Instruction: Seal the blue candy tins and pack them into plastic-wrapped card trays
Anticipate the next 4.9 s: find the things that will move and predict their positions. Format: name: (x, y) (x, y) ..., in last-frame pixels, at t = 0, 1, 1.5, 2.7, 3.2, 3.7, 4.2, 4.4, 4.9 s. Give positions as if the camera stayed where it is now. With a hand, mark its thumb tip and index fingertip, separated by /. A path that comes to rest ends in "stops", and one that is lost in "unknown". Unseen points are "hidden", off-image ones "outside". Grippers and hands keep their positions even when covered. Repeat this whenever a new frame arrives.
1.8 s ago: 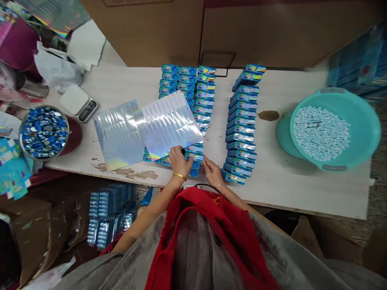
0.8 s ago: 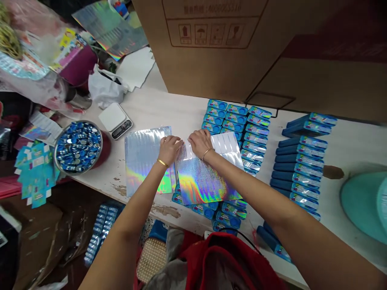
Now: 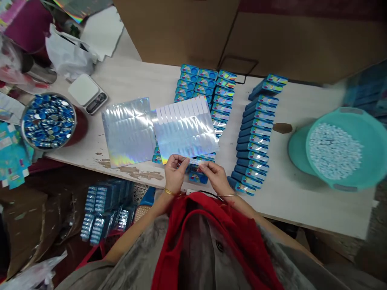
holographic sticker sheet: (184, 129) (184, 129) (183, 133) (187, 131) (187, 131) (187, 131) (183, 131) (177, 131) (154, 124)
row of blue candy tins: (221, 117) (221, 117) (221, 117) (221, 117) (221, 117) (221, 117) (221, 117) (221, 117) (214, 123)
holographic seal sticker: (194, 164) (204, 170) hidden hidden hidden hidden hidden hidden hidden
holographic seal sticker: hidden hidden hidden (204, 186) (206, 181) (204, 179) (198, 177) (198, 177) hidden
left hand: (190, 159)/(185, 161) (201, 169)/(191, 162) (149, 112)/(151, 107) (201, 184)/(194, 185) (198, 177)/(197, 179) (198, 175)/(189, 170) (162, 131)/(148, 127) (153, 125)/(145, 120) (217, 145)/(213, 122)
right hand: (203, 164)/(201, 171) (214, 178)/(208, 174) (174, 123)/(170, 115) (213, 190)/(211, 191) (215, 183)/(215, 187) (212, 185)/(208, 176) (221, 141)/(220, 134) (214, 119)/(215, 109) (214, 83)/(220, 71)

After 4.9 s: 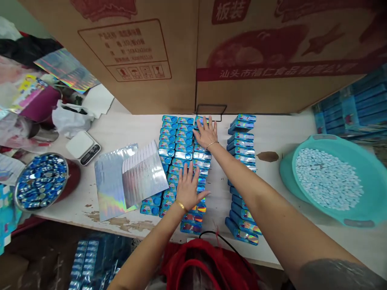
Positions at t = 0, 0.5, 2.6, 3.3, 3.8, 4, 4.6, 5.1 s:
holographic sticker sheet: (144, 174) (144, 174) (144, 179) (114, 251) outside outside (161, 197) (163, 177)
row of blue candy tins: (200, 167) (203, 168) (222, 168) stops
left hand: (207, 190)/(199, 167) (218, 185)/(204, 162) (122, 181)/(121, 188) (74, 274)/(84, 255) unknown
right hand: (194, 131)/(198, 119) (197, 133)/(199, 122) (152, 171)/(161, 159) (137, 252)/(139, 200) unknown

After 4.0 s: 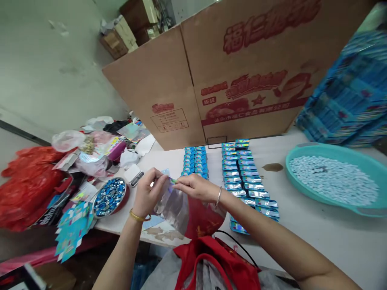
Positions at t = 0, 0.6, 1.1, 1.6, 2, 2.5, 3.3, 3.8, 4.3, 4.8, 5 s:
holographic sticker sheet: (187, 209) (190, 197) (191, 185) (190, 182) (189, 179) (188, 180) (188, 180) (188, 180) (189, 177) (191, 175) (191, 174)
holographic seal sticker: hidden hidden hidden hidden (195, 155) (201, 147) stops
left hand: (166, 176)/(162, 183) (189, 179)/(188, 177) (197, 167)/(198, 169) (199, 163)/(201, 164) (195, 154)/(193, 157) (198, 144)/(195, 148) (199, 145)/(199, 146) (200, 146)/(195, 143) (198, 160)/(199, 158) (199, 162)/(200, 163) (198, 161)/(198, 162)
right hand: (173, 187)/(182, 195) (194, 179)/(200, 180) (200, 162)/(204, 167) (200, 159)/(202, 164) (201, 155)/(201, 160) (204, 146)/(206, 152) (207, 143)/(208, 147) (208, 148)/(206, 146) (201, 159)/(201, 163) stops

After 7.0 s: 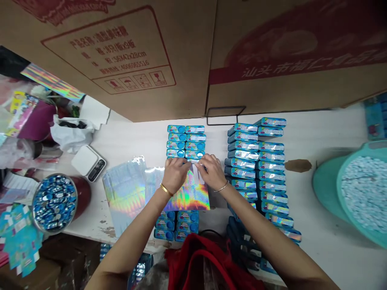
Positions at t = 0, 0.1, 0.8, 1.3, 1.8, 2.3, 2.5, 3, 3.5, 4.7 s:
holographic seal sticker: hidden hidden (196, 163) (201, 146) stops
holographic seal sticker: hidden hidden hidden hidden hidden hidden hidden (185, 191) (200, 162) (199, 155)
left hand: (188, 168)/(192, 165) (189, 168)/(193, 165) (188, 161)/(182, 163) (192, 144)/(191, 146) (193, 144)/(181, 137) (181, 171)/(183, 168) (184, 172)/(187, 169) (184, 195)/(182, 197) (193, 160)/(187, 164) (178, 162)/(181, 161)
right hand: (196, 163)/(197, 168) (196, 163)/(198, 168) (210, 167)/(202, 168) (210, 146)/(209, 152) (208, 153)/(202, 147) (190, 169)/(192, 169) (190, 168)/(192, 170) (193, 167)/(191, 164) (208, 163)/(209, 169) (192, 175)/(189, 166)

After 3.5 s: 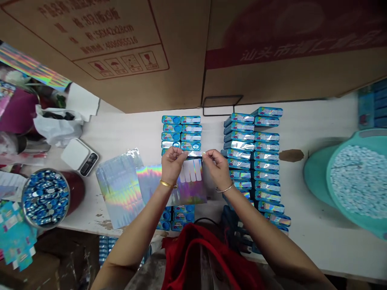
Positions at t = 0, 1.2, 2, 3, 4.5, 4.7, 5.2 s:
holographic sticker sheet: (172, 184) (173, 184) (172, 188) (171, 185) (172, 194) (170, 199) (168, 202)
holographic seal sticker: hidden hidden (175, 188) (197, 156) stops
left hand: (188, 151)/(182, 155) (172, 154)/(176, 153) (173, 187)/(171, 189) (189, 154)/(187, 154) (168, 178)/(167, 173) (164, 178)/(165, 178) (160, 189)/(160, 184)
right hand: (203, 154)/(204, 160) (187, 166)/(184, 157) (185, 167)/(181, 161) (206, 155)/(206, 160) (178, 176)/(174, 171) (174, 180)/(170, 175) (169, 181)/(165, 177)

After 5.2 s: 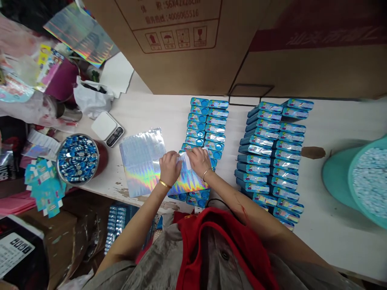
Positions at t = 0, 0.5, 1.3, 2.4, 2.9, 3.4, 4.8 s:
holographic sticker sheet: (187, 172) (181, 172) (179, 172) (179, 172) (180, 174) (177, 176) (175, 174)
holographic seal sticker: hidden hidden (209, 152) (217, 144) stops
holographic seal sticker: hidden hidden hidden hidden hidden (171, 174) (215, 153)
left hand: (182, 160)/(181, 156) (174, 158)/(177, 156) (203, 147)/(196, 150) (212, 142)/(204, 133) (170, 157)/(173, 156) (170, 175)/(170, 176) (210, 150)/(201, 142)
right hand: (189, 155)/(185, 152) (181, 156)/(178, 151) (226, 145)/(218, 147) (226, 147)/(229, 143) (183, 161)/(179, 157) (182, 160)/(179, 158) (224, 162)/(221, 152)

